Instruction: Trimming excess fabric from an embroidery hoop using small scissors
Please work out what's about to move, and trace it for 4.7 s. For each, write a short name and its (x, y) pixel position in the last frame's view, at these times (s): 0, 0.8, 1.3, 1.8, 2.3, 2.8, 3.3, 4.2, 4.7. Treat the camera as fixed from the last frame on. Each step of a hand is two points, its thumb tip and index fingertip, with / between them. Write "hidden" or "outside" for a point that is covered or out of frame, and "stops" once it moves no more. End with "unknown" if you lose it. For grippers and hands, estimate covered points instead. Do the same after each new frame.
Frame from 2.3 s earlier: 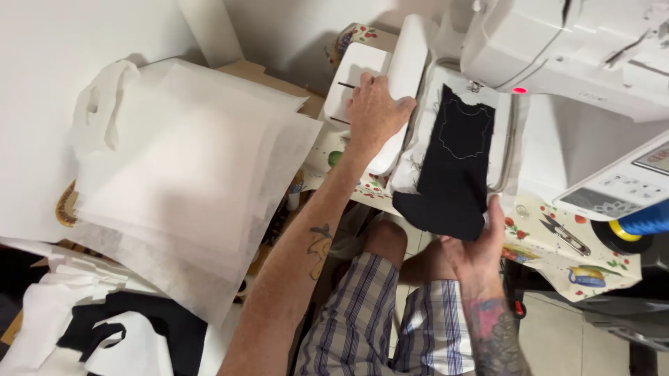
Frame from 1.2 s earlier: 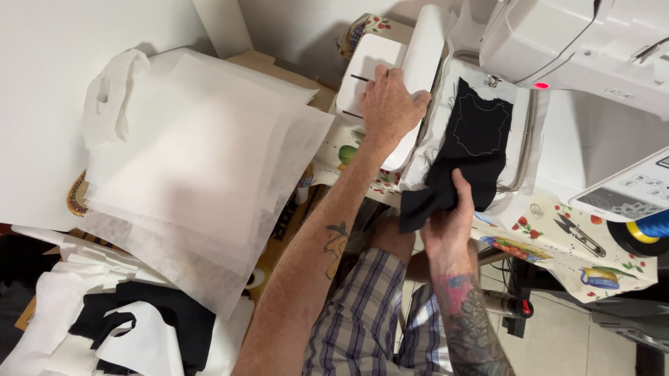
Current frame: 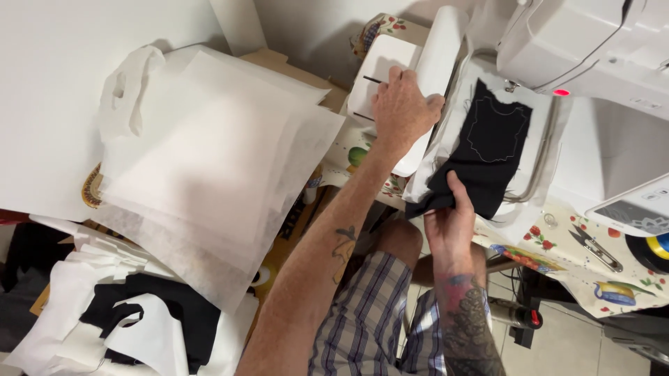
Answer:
embroidery hoop with black fabric and white backing: (493, 144) (498, 141) (497, 227) (480, 362) (436, 361) (440, 367) (458, 364) (473, 347) (460, 342)
small metal thread snips: (597, 249) (597, 249) (597, 249) (597, 249) (601, 248) (591, 309) outside outside outside
left hand: (436, 99)/(416, 86) (436, 100)/(416, 87) (453, 164)/(439, 131) (436, 339)/(426, 303) (394, 352)/(378, 328) (397, 361)/(376, 341) outside/(401, 357) outside (437, 306)/(436, 293)
right hand: (450, 173)/(450, 168) (467, 165)/(466, 162) (455, 264)/(451, 264) outside (618, 270)/(621, 264) (596, 337)/(594, 319) outside outside outside

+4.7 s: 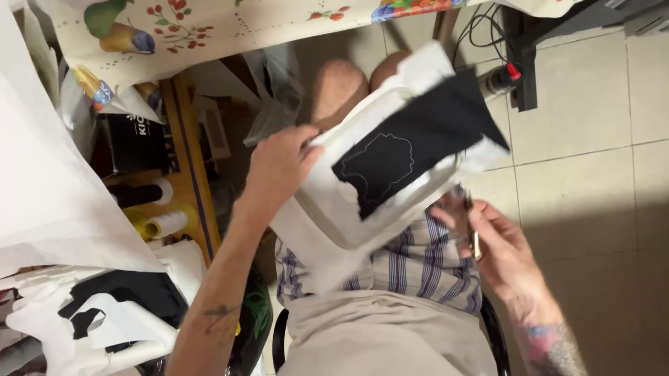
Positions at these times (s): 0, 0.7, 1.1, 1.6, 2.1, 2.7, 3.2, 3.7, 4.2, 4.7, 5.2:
embroidery hoop with black fabric and white backing: (385, 167) (389, 192) (393, 194) (391, 194) stops
small metal thread snips: (471, 228) (431, 180) (435, 169) (429, 167) (426, 166) (422, 167) (420, 166) (418, 171) (415, 168) stops
left hand: (323, 149)/(319, 135) (376, 164)/(408, 148) (393, 169)/(400, 150) (401, 155)/(398, 154) (399, 152)/(397, 155) (395, 155)/(394, 156) (396, 154)/(392, 160) (395, 153)/(393, 157) (395, 153)/(392, 161) (391, 150)/(391, 156) (395, 150)/(394, 155)
right hand: (474, 209)/(452, 209) (421, 195)/(421, 165) (425, 180)/(425, 159) (417, 174)/(420, 157) (412, 173)/(415, 160) (412, 177)/(414, 156) (411, 177)/(412, 155) (406, 178)/(414, 161) (405, 173)/(405, 158) (410, 175)/(418, 157) (405, 170)/(408, 156)

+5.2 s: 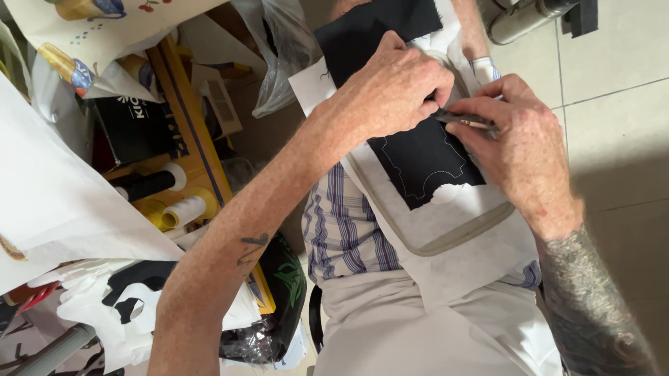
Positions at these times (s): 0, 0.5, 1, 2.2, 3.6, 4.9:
small metal thread snips: (465, 119) (467, 118) (454, 139) (448, 140) (446, 135) (459, 102)
right hand: (449, 127)/(453, 108) (456, 130)/(460, 104) (441, 142)/(458, 126) (433, 141)/(449, 126) (431, 132)/(438, 119) (444, 120)/(431, 102)

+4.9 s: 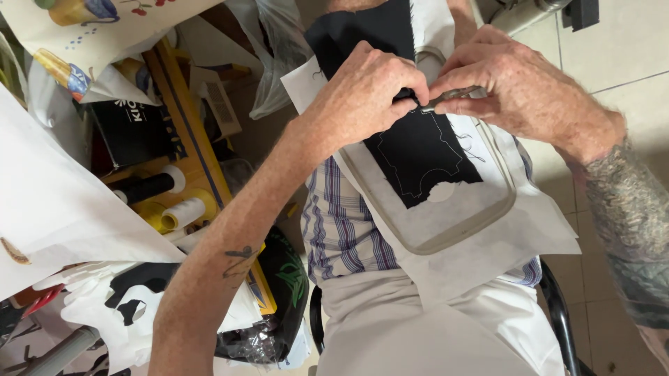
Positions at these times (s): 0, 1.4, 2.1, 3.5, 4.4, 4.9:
small metal thread snips: (454, 98) (442, 135) (441, 128) (444, 127) (441, 127) (438, 116)
left hand: (416, 105)/(422, 104) (414, 101)/(419, 101) (410, 96)/(418, 97) (409, 97)/(411, 94) (405, 92)/(410, 89) (407, 92)/(408, 92)
right hand: (439, 117)/(425, 98) (424, 141)/(433, 116) (421, 132)/(426, 114) (428, 139)/(436, 114) (418, 136)/(426, 109) (414, 125)/(413, 103)

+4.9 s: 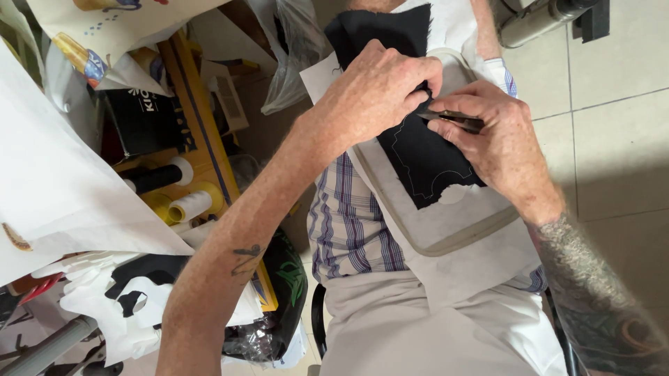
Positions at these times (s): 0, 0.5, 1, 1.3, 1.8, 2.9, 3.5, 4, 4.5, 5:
small metal thread snips: (454, 118) (457, 121) (451, 107) (449, 105) (450, 101) (432, 107) (424, 108) (423, 106) (419, 109) (415, 111)
left hand: (424, 93)/(424, 93) (422, 90)/(422, 86) (425, 93)/(422, 86) (425, 93)/(422, 86) (423, 90)/(420, 82) (397, 133)/(408, 107) (405, 116)/(413, 102) (403, 109)/(413, 102) (401, 109)/(408, 101) (402, 111)/(406, 107)
right hand: (430, 126)/(429, 104) (435, 134)/(434, 115) (435, 125)/(426, 105) (432, 124)/(425, 105) (434, 123)/(423, 103) (437, 122)/(419, 102) (432, 120)/(417, 105) (434, 122)/(412, 104) (433, 122)/(410, 107) (427, 124)/(412, 116)

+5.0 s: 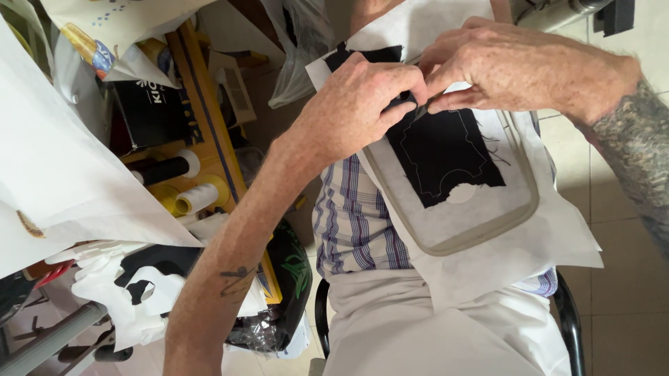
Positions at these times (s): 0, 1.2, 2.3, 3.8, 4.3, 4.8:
small metal thread snips: (426, 107) (436, 120) (419, 111) (444, 128) (443, 124) (435, 125)
left hand: (413, 106)/(418, 103) (409, 97)/(412, 103) (410, 111)/(412, 110) (390, 131)/(407, 118) (405, 122)/(402, 115) (406, 119)/(402, 115)
right hand: (439, 120)/(424, 112) (432, 130)/(418, 109) (429, 123)/(424, 116) (439, 143)/(427, 111) (440, 138)/(425, 112) (429, 131)/(418, 116)

